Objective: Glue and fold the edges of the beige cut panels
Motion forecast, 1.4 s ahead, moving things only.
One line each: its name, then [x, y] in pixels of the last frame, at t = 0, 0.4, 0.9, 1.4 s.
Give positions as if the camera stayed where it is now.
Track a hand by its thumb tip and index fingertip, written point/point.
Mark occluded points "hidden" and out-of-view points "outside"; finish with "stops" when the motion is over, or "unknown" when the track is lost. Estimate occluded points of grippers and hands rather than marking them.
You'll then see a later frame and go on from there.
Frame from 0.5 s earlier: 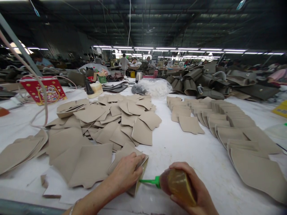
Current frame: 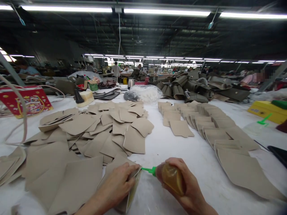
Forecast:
amber glue bottle with green nozzle: [170, 177] [171, 178] [192, 171] [234, 177]
beige cut panel: [118, 167] [118, 167] [124, 174] [166, 154]
left hand: [131, 177]/[142, 167] [131, 178]/[142, 167] [113, 169]/[115, 154] [156, 151]/[152, 150]
right hand: [165, 181]/[169, 164] [167, 181]/[171, 164] [199, 165]/[190, 161] [244, 174]/[217, 159]

